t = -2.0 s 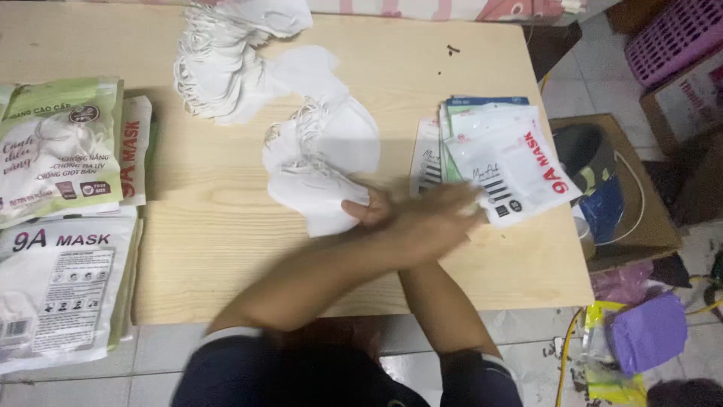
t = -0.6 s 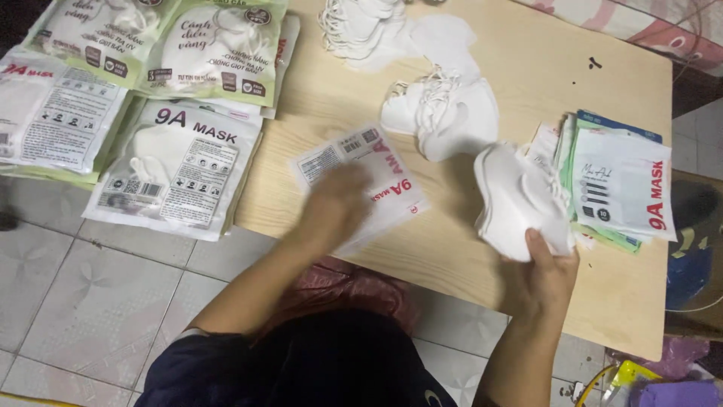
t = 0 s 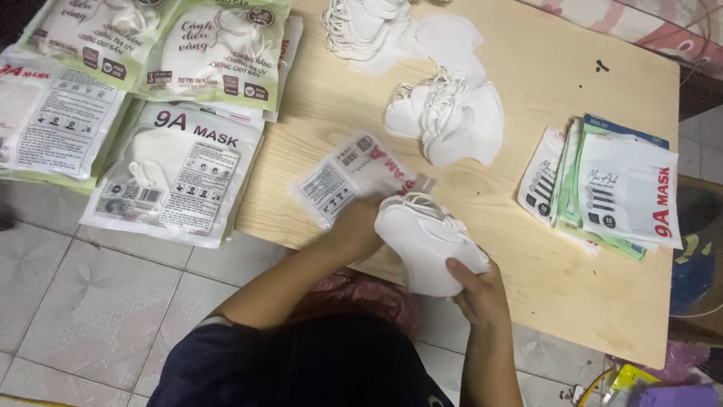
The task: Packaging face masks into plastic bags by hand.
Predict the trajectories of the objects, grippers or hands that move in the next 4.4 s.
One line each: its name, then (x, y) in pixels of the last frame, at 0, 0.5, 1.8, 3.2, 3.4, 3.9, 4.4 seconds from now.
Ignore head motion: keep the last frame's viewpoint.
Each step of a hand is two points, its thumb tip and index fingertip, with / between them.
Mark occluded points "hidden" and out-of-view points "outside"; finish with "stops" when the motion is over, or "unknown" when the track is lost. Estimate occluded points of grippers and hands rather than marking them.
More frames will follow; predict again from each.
white plastic bag with red 9A MASK print: (359, 181) (353, 184) (377, 204) (407, 215) (347, 191) (298, 136) (161, 150)
left hand: (397, 219)/(391, 211) (385, 214)/(388, 198) (387, 301)/(400, 253) (367, 251)/(330, 177) (347, 291)/(345, 219) (286, 181)/(300, 167) (322, 228)/(329, 188)
right hand: (448, 264)/(452, 245) (437, 257)/(435, 242) (420, 230)/(417, 218) (418, 233)/(445, 226) (361, 198)/(356, 179) (349, 150)/(344, 152) (493, 160)/(497, 151)

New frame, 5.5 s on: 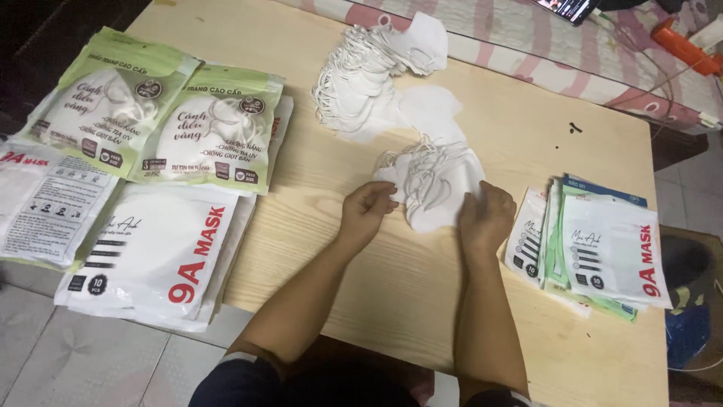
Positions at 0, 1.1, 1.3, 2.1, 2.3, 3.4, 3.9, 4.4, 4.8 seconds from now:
stack of white folded masks: (393, 187) (393, 235) (394, 233) (391, 232) (393, 233) (396, 241) (397, 239) (397, 239) (391, 240)
white folded mask: hidden hidden (448, 181) (443, 187) (444, 189) (403, 235) hidden hidden hidden
white folded mask: hidden hidden hidden hidden hidden (447, 177) (443, 180) (436, 193) (457, 225)
left hand: (387, 193)/(392, 185) (389, 200)/(398, 201) (388, 197)/(398, 200) (384, 194)/(394, 196) (385, 196)/(394, 198) stops
right hand: (469, 197)/(481, 184) (418, 207)/(423, 199) (454, 191)/(471, 183) (465, 193)/(472, 190) (454, 199)/(469, 190) (416, 213)/(419, 209) (445, 196)/(448, 192) (452, 198)/(460, 195) (486, 198)/(487, 196)

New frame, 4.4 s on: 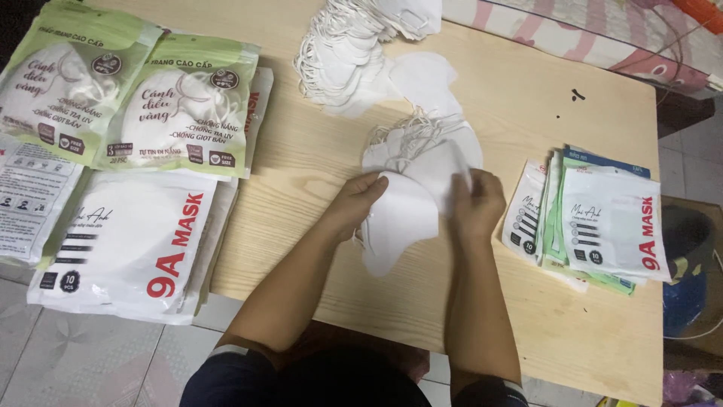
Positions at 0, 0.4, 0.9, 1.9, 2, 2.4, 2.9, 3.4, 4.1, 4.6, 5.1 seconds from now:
white folded mask: (438, 172) (460, 205) (404, 218) hidden hidden hidden hidden hidden hidden hidden hidden
white folded mask: hidden hidden (453, 156) (453, 156) (450, 154) (479, 182) (401, 218) hidden hidden hidden hidden
white folded mask: hidden hidden hidden hidden hidden hidden (448, 152) (448, 152) (501, 166) (432, 239) (410, 230)
left hand: (384, 179)/(395, 179) (384, 176)/(397, 181) (384, 175)/(398, 180) (385, 179)/(396, 177) (385, 179)/(396, 178) (386, 178)/(398, 181) (378, 174)/(393, 176) (386, 178)/(398, 177) (388, 181)/(400, 182) (388, 182)/(400, 183) (393, 183)/(404, 191)
right hand: (456, 177)/(464, 174) (492, 177)/(493, 175) (418, 194)/(422, 193) (466, 169)/(493, 154) (474, 169)/(488, 161) (522, 174)/(532, 173) (427, 188)/(427, 183) (453, 157)/(494, 136) (543, 165)/(559, 162) (446, 213)/(448, 205) (429, 203)/(438, 198)

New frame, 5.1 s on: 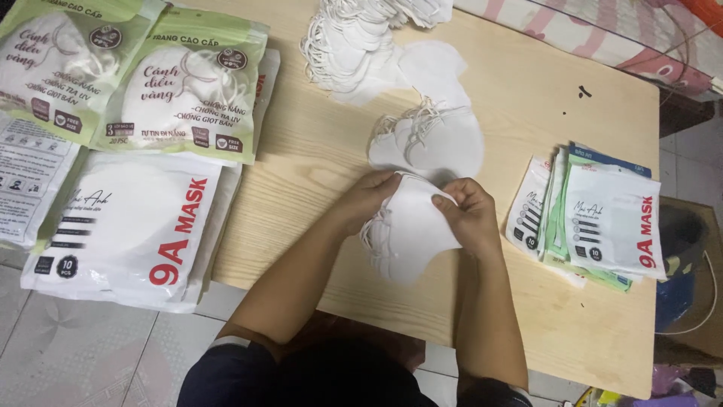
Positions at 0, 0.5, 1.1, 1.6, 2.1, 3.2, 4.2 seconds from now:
white folded mask: hidden hidden (451, 145) (444, 142) (451, 145) (415, 226) hidden
right hand: (436, 197)/(446, 192) (451, 189)/(461, 189) (424, 193)/(432, 189) (454, 145)/(491, 129) (475, 138)/(489, 132) (429, 195)/(434, 191) (460, 155)/(473, 141)

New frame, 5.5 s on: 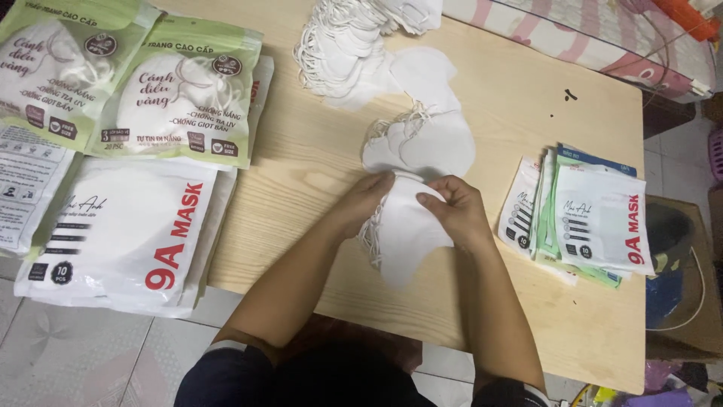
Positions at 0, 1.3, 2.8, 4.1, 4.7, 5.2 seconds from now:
stack of white folded masks: (406, 228) (400, 229) (392, 226) stops
white folded mask: (438, 145) (453, 136) (447, 222) hidden hidden hidden
white folded mask: hidden hidden (435, 143) (428, 139) (433, 141) (453, 144)
left hand: (393, 176)/(408, 178) (397, 197)/(411, 190) (390, 180)/(396, 186) (392, 192)/(388, 205) (395, 189)/(387, 204) (401, 192)/(393, 198)
right hand: (418, 197)/(426, 188) (464, 137)/(483, 131) (469, 192)/(474, 186) (440, 142)/(476, 128) (444, 144)/(469, 138) (472, 142)/(486, 128)

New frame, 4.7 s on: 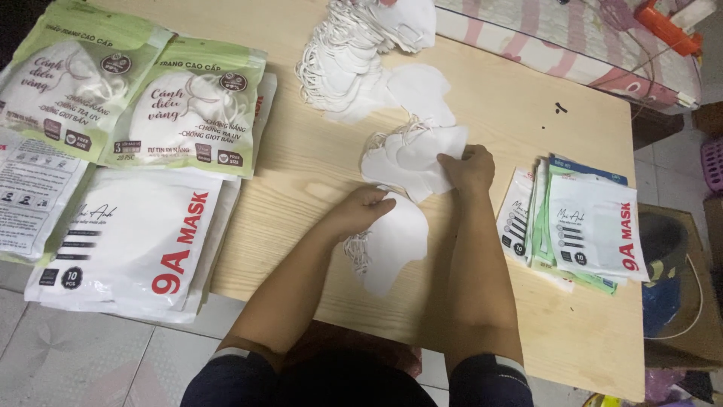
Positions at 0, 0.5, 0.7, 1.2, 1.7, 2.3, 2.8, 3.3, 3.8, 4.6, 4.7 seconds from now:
white folded mask: (432, 154) (451, 157) (479, 163) (426, 228) (407, 229) (408, 232) (447, 237) (413, 221) (429, 205) (401, 221) (401, 220)
left hand: (395, 200)/(388, 214) (401, 202)/(394, 208) (398, 196)/(396, 195) (388, 180)/(400, 187) (391, 187)/(405, 193) (394, 191)/(410, 198) (389, 178)/(402, 186) (392, 183)/(405, 189) (387, 184)/(398, 186) (383, 173)/(393, 172) (397, 183)/(398, 171)
right hand: (443, 157)/(467, 151) (469, 155)/(482, 141) (501, 159)/(519, 152) (440, 209)/(445, 195) (429, 206)/(431, 201) (426, 211)/(425, 207) (469, 206)/(480, 199) (428, 203)/(438, 197) (448, 190)/(456, 188) (410, 197)/(429, 177) (409, 199)/(429, 176)

